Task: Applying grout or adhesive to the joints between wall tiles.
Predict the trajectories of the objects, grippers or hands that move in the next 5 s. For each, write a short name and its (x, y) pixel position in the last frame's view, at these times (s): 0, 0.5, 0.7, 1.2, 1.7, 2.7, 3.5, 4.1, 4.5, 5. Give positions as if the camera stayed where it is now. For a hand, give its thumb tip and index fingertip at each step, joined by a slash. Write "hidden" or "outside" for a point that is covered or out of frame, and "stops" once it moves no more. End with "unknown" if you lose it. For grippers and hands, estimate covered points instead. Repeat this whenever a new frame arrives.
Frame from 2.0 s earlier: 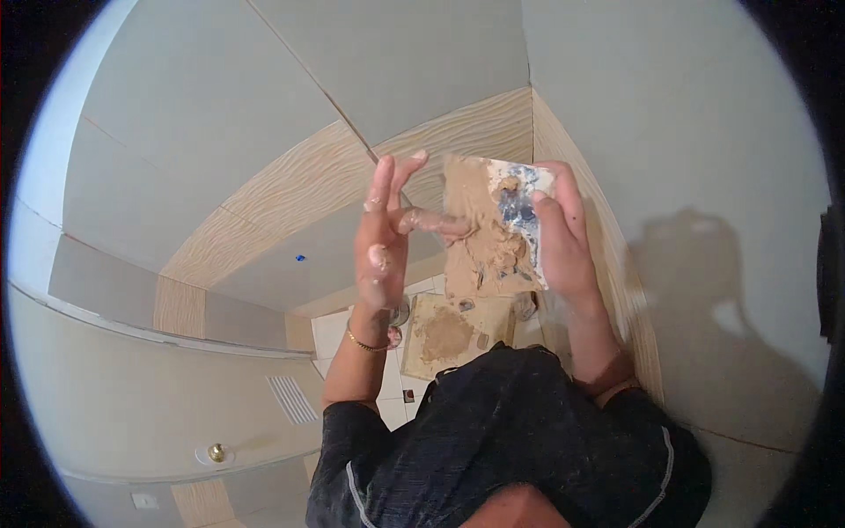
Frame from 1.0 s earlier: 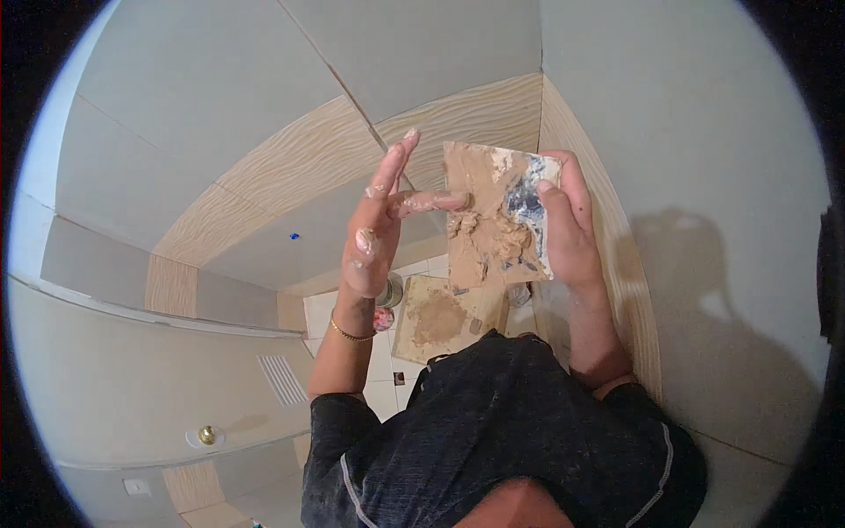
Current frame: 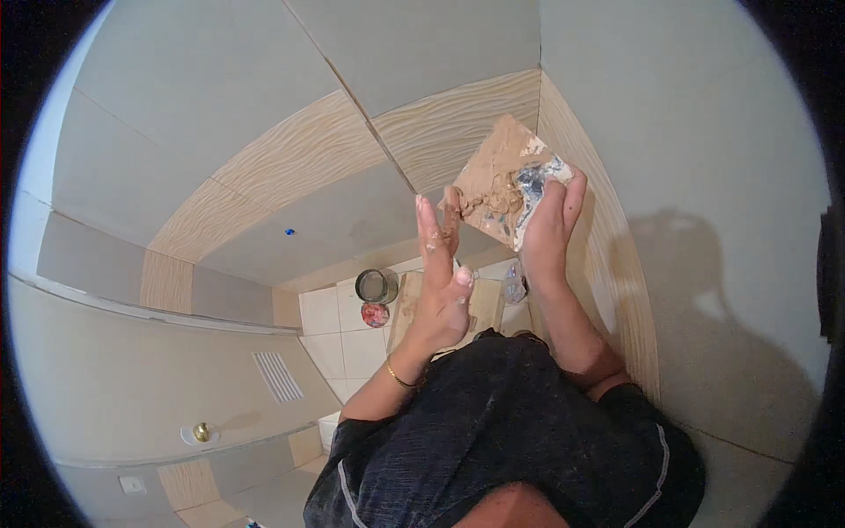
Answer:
grout-covered flat scraper: (507, 182) (507, 185) (518, 179) (532, 169) (543, 169) (543, 181) (552, 187) stops
left hand: (470, 272)/(426, 199) (476, 260)/(416, 195) (505, 275)/(449, 213) (505, 242)/(435, 184) (505, 225)/(457, 164) unknown
right hand: (552, 181)/(549, 167) (553, 189)/(551, 178) (566, 183)/(557, 178) (576, 179)/(584, 166) (586, 181)/(598, 166) (586, 179)/(582, 165) (585, 188)/(588, 169) (583, 188)/(586, 172) (579, 186)/(585, 169) (587, 186)/(588, 167)

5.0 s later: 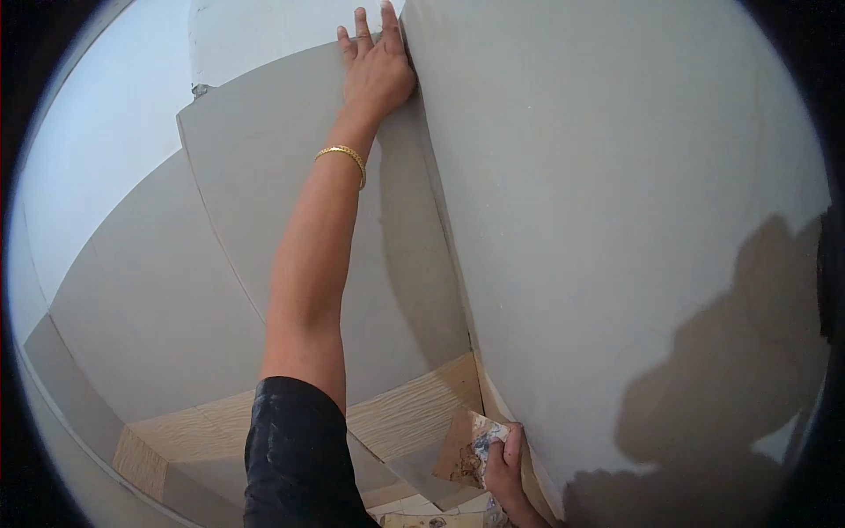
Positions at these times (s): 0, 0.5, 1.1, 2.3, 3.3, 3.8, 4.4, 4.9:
left hand: (405, 46)/(382, 7) (365, 49)/(341, 2) (376, 48)/outside (378, 29)/outside (381, 37)/outside (376, 60)/(389, 4) (370, 54)/(384, 2) (380, 29)/outside

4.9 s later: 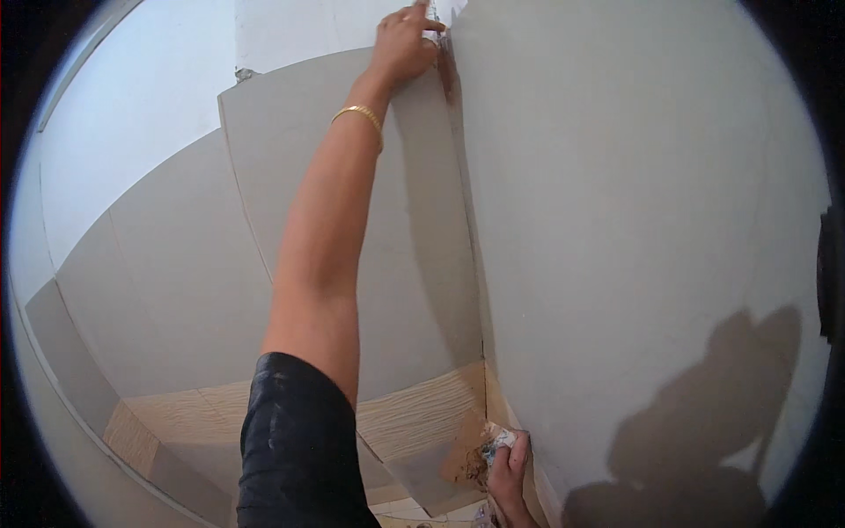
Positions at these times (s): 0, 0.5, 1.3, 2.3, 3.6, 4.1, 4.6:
grout-covered flat scraper: (475, 451) (476, 453) (478, 450) (485, 450) (476, 452) (465, 464) (465, 466)
left hand: (423, 35)/outside (424, 44)/outside (420, 121)/(449, 71) (424, 445)/(418, 390) (434, 483)/(418, 436) (431, 296)/(407, 234) (432, 103)/(415, 49)
right hand: (503, 444)/(506, 435) (502, 445)/(503, 435) (504, 444)/(507, 433) (522, 435)/(514, 424) (507, 446)/(510, 433) (496, 454)/(495, 443) (494, 456)/(492, 446)

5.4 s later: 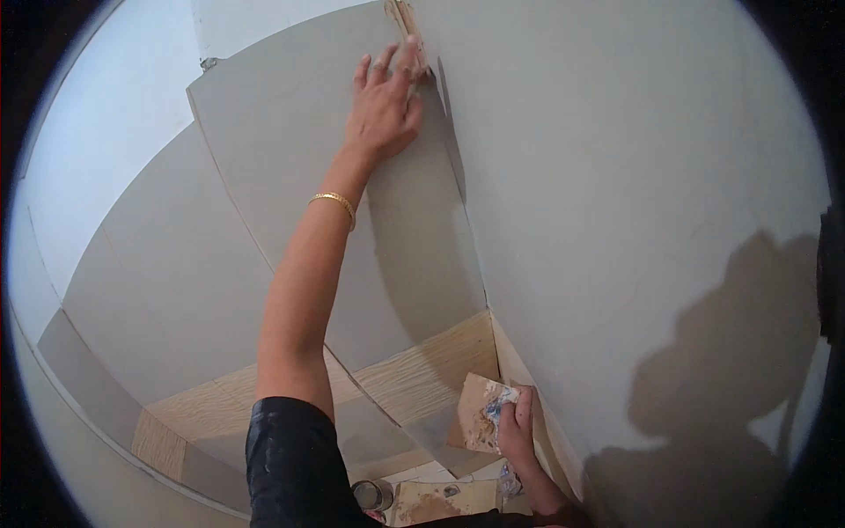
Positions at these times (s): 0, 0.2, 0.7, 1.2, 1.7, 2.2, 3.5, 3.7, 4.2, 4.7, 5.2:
left hand: (414, 94)/(414, 38) (412, 69)/(392, 15) (414, 83)/(403, 30) (419, 78)/(400, 25) (427, 112)/(416, 57) (445, 152)/(442, 98) (414, 353)/(392, 290) (437, 405)/(406, 356) (443, 430)/(429, 412) (419, 416)/(420, 376) (427, 392)/(432, 331)
right hand: (506, 403)/(508, 392) (507, 402)/(509, 389) (507, 400)/(510, 389) (508, 400)/(509, 389) (508, 400)/(507, 389) (506, 397)/(509, 385) (513, 391)/(500, 384) stops

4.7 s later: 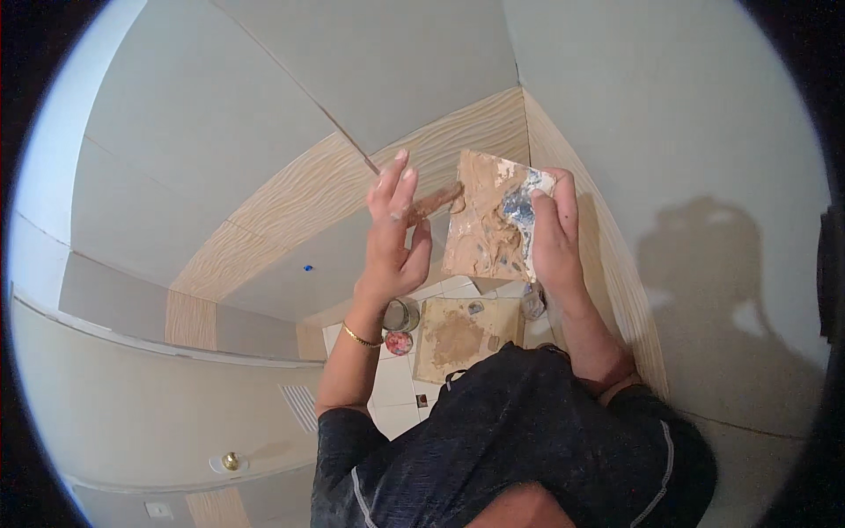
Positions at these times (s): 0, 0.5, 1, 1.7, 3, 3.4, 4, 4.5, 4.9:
left hand: (415, 224)/(408, 164) (418, 186)/(424, 104) outside unknown
right hand: (538, 192)/(531, 178) (542, 195)/(532, 182) (535, 201)/(522, 192) (538, 208)/(531, 195) (542, 210)/(538, 198) (541, 209)/(535, 198) (547, 203)/(538, 194) (547, 192)/(538, 184) (542, 188)/(529, 182)

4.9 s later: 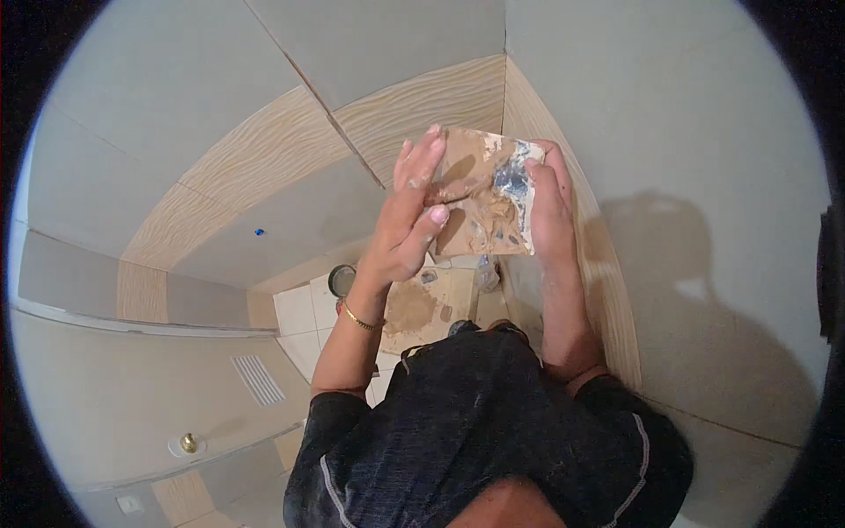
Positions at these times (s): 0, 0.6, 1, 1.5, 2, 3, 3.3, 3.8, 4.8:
grout-covered flat scraper: (485, 193) (493, 175) (494, 182) stops
left hand: (446, 204)/(442, 139) (444, 228)/(435, 165) outside outside outside unknown
right hand: (533, 159)/(518, 151) (540, 169)/(535, 159) (539, 171)/(532, 163) (534, 175)/(530, 167) stops

